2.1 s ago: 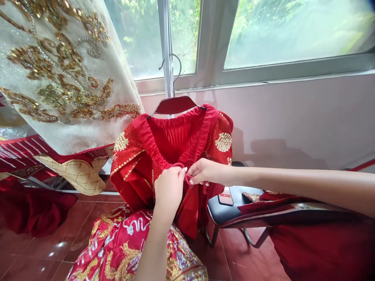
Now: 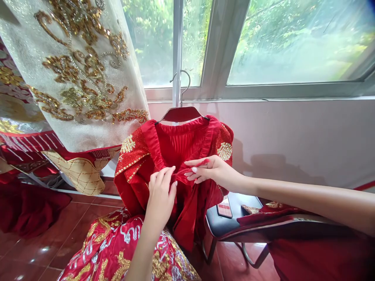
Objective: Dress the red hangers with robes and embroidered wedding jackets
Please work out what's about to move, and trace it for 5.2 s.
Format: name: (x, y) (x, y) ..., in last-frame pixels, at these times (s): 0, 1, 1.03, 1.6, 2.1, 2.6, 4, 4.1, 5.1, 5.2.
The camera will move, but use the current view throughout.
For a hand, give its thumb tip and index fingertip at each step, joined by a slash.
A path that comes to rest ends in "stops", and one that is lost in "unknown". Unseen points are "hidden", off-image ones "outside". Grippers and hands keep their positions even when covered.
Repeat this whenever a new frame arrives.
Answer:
red drawstring skirt with gold embroidery: (175, 177) (175, 175) (175, 175) (175, 175) (175, 175) (174, 176) (179, 166) (177, 168) stops
left hand: (175, 182)/(176, 169) (183, 183)/(182, 166) (181, 182)/(179, 165) unknown
right hand: (189, 170)/(182, 166) (199, 183)/(197, 187) (199, 183)/(197, 187) (197, 186)/(196, 189) (199, 182)/(193, 188) (198, 182)/(190, 184) (209, 158)/(211, 165) (205, 164)/(207, 170) (207, 144)/(211, 149) (206, 147)/(209, 151)

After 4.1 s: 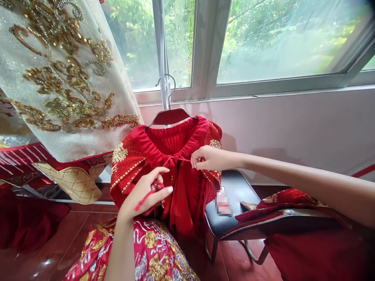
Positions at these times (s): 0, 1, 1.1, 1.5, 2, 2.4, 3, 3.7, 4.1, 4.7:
left hand: (169, 186)/(168, 175) (157, 162)/(157, 161) (158, 171)/(158, 160) (174, 186)/(170, 177) (176, 175)/(170, 172) (170, 171)/(171, 166) (167, 176)/(167, 174) (179, 194)/(171, 192) (180, 193)/(180, 194) (178, 193)/(180, 194)
right hand: (196, 166)/(198, 171) (198, 145)/(203, 150) (198, 148)/(201, 152) (197, 157)/(188, 154) (194, 168)/(188, 170) (193, 166)/(191, 167) (184, 177)/(180, 173) (180, 173)/(181, 174) (176, 172)/(175, 171) (178, 187)/(182, 186)

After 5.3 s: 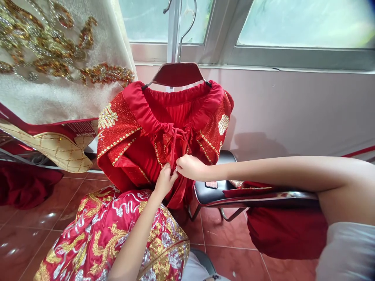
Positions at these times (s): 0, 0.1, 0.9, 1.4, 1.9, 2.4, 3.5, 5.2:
red drawstring skirt with gold embroidery: (166, 143) (165, 141) (166, 139) (166, 142) (168, 142) (168, 145) (168, 146) (175, 143)
left hand: (174, 169)/(175, 168) (175, 170)/(175, 169) (173, 172)/(174, 174) (170, 164)/(165, 160) (167, 157)/(167, 161) (171, 162)/(166, 159) (167, 153)/(169, 145) (159, 120)/(157, 135)
right hand: (179, 166)/(181, 169) (180, 168)/(181, 171) (177, 166)/(178, 168) (171, 154)/(169, 156) (174, 149)/(173, 150) (173, 154)/(171, 157) (174, 150)/(174, 150) unknown

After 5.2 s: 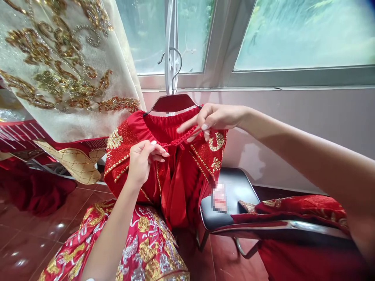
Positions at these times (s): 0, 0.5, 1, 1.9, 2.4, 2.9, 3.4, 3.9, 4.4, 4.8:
red drawstring skirt with gold embroidery: (168, 162) (169, 164) (172, 164) (175, 166) (171, 171) (172, 169) (170, 167) stops
left hand: (155, 142)/(153, 155) (167, 141)/(163, 151) (167, 138)/(159, 143) (153, 123)/(145, 131) (147, 128)/(129, 136) (139, 132)/(133, 132) (145, 125)/(147, 126) (173, 134)/(169, 136) (168, 136)/(168, 138) (169, 140)/(167, 142)

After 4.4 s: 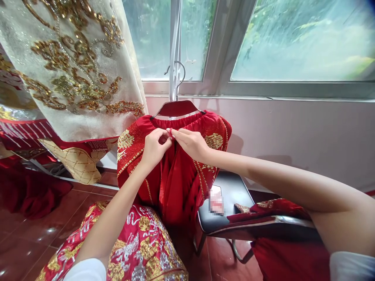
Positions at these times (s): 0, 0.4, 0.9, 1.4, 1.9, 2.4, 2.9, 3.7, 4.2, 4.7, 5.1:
left hand: (171, 138)/(171, 140) (172, 141)/(170, 143) (159, 136)/(157, 137) (159, 137)/(160, 134) (158, 136)/(162, 133) (158, 138)/(158, 136) (158, 139)/(159, 138) (154, 139)/(154, 138) (157, 141)/(158, 137) (170, 136)/(169, 138) (169, 136)/(169, 138)
right hand: (176, 136)/(168, 135) (176, 137)/(176, 143) (183, 138)/(185, 141) (178, 133)/(179, 134) (175, 136)/(173, 130) (181, 137)/(185, 140) (179, 133)/(181, 134) (182, 126)/(192, 127) (186, 126)/(185, 126) (172, 148)/(178, 148) (178, 153)/(182, 156)

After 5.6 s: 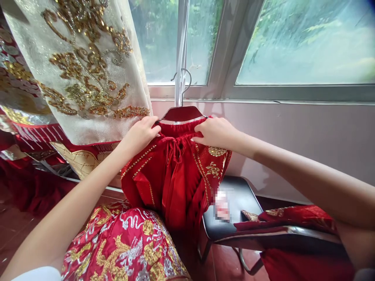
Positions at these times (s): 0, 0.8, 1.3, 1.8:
left hand: (156, 134)/(159, 134) (159, 126)/(158, 127) (166, 112)/(161, 117) (167, 113)/(157, 119)
right hand: (194, 137)/(202, 138) (204, 121)/(216, 121) (200, 119)/(211, 119) (219, 140)/(230, 136)

